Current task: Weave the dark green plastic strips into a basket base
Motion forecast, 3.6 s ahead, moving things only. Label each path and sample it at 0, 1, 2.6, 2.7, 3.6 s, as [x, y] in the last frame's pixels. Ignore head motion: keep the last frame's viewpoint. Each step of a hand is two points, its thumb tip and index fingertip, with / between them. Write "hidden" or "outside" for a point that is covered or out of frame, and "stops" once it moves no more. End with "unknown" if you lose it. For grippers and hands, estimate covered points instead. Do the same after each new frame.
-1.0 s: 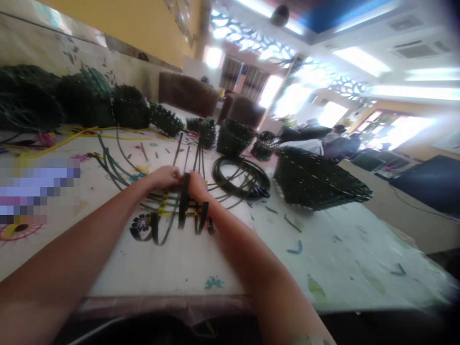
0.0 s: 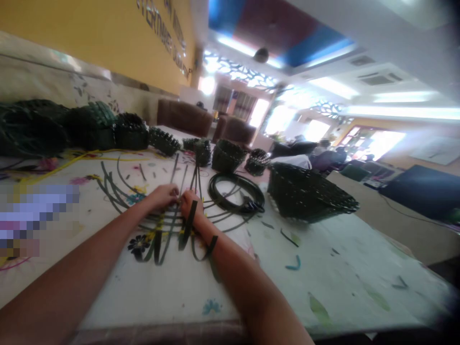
left hand: [177, 201]/[177, 197] [183, 195]/[181, 196] [174, 207]/[173, 209] [176, 207]/[173, 210] [178, 199]/[180, 198]

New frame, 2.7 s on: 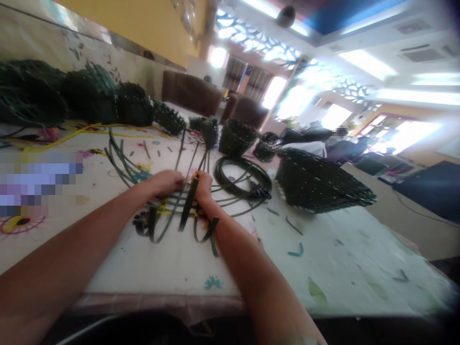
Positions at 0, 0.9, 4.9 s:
left hand: [180, 186]/[177, 189] [182, 178]/[184, 177] unknown

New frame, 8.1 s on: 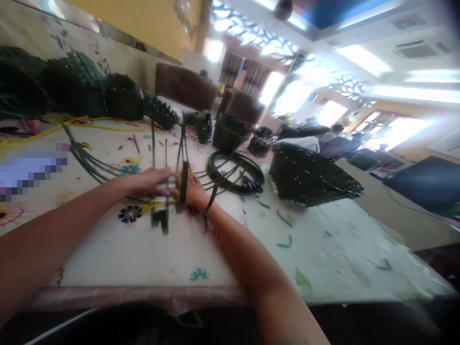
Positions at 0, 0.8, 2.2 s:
left hand: [171, 193]/[175, 175] [164, 207]/[172, 192] [167, 212]/[172, 190]
right hand: [170, 190]/[175, 174] [170, 194]/[173, 175] [162, 205]/[172, 179]

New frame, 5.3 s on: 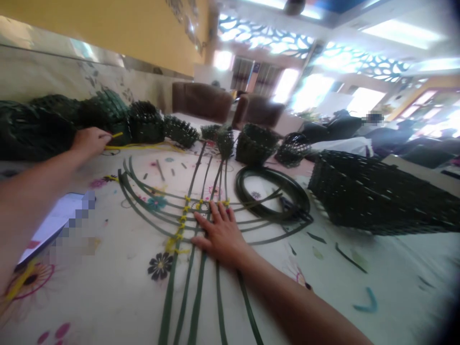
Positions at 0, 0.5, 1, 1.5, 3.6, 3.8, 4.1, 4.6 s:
woven base of dark green strips: [201, 223] [199, 225] [203, 223] [214, 242] [202, 228] stops
red twist tie: hidden [110, 114] [101, 122] [192, 228] hidden hidden hidden hidden
thin yellow strip: [115, 137] [122, 134] [149, 181] stops
left hand: [121, 130]/[116, 138] [111, 118]/[110, 111] [103, 110]/[102, 103] [188, 226]/[204, 228] [186, 244]/[189, 246] [184, 241]/[187, 243] [185, 241]/[186, 244] [187, 245]/[190, 240]
right hand: [188, 239]/[194, 213] [188, 237]/[194, 212] [202, 212]/[203, 201] [183, 232]/[182, 229] [217, 219]/[213, 217] [219, 214]/[213, 213] [211, 219]/[209, 222] [216, 218]/[210, 217]

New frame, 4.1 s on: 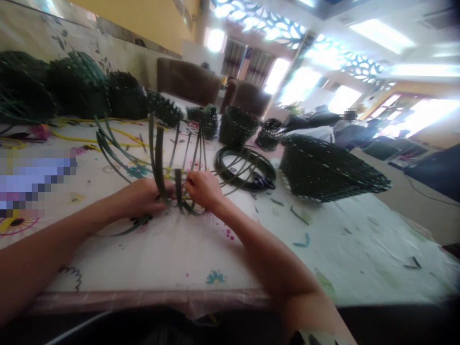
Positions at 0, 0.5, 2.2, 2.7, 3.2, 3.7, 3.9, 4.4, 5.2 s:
red twist tie: hidden hidden hidden hidden hidden [176, 197] [176, 197] [175, 193] [174, 186]
left hand: [165, 198]/[166, 200] [167, 202]/[170, 199] [169, 203]/[163, 206] [163, 195]/[163, 195] [171, 193]/[169, 195] [169, 197]/[163, 202] [168, 199]/[165, 201] [171, 195]/[168, 198] [171, 195]/[173, 185]
right hand: [189, 182]/[188, 186] [193, 180]/[189, 181] [187, 197]/[186, 200] [184, 199]/[184, 202] [181, 196]/[181, 202] [182, 197]/[182, 202] [182, 197]/[182, 201] [181, 197]/[178, 201] [176, 190]/[178, 197]

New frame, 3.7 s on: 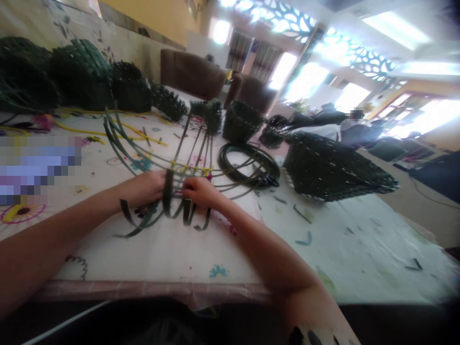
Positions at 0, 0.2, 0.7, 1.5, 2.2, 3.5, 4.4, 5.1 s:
red twist tie: [180, 192] [179, 192] [179, 188] [178, 180] [181, 184] [171, 189] [172, 196] [171, 192]
left hand: [173, 191]/[167, 196] [172, 194]/[168, 195] [175, 190]/[171, 192] [174, 190]/[176, 180] [178, 192]/[175, 193] [170, 191]/[166, 192] [172, 199]/[168, 201] [171, 190]/[166, 193]
right hand: [185, 192]/[186, 197] [186, 192]/[186, 196] [185, 192]/[181, 195] [180, 184]/[182, 191] [178, 188]/[180, 192] [203, 161]/[204, 172] [179, 188]/[178, 194] [183, 200]/[180, 205]

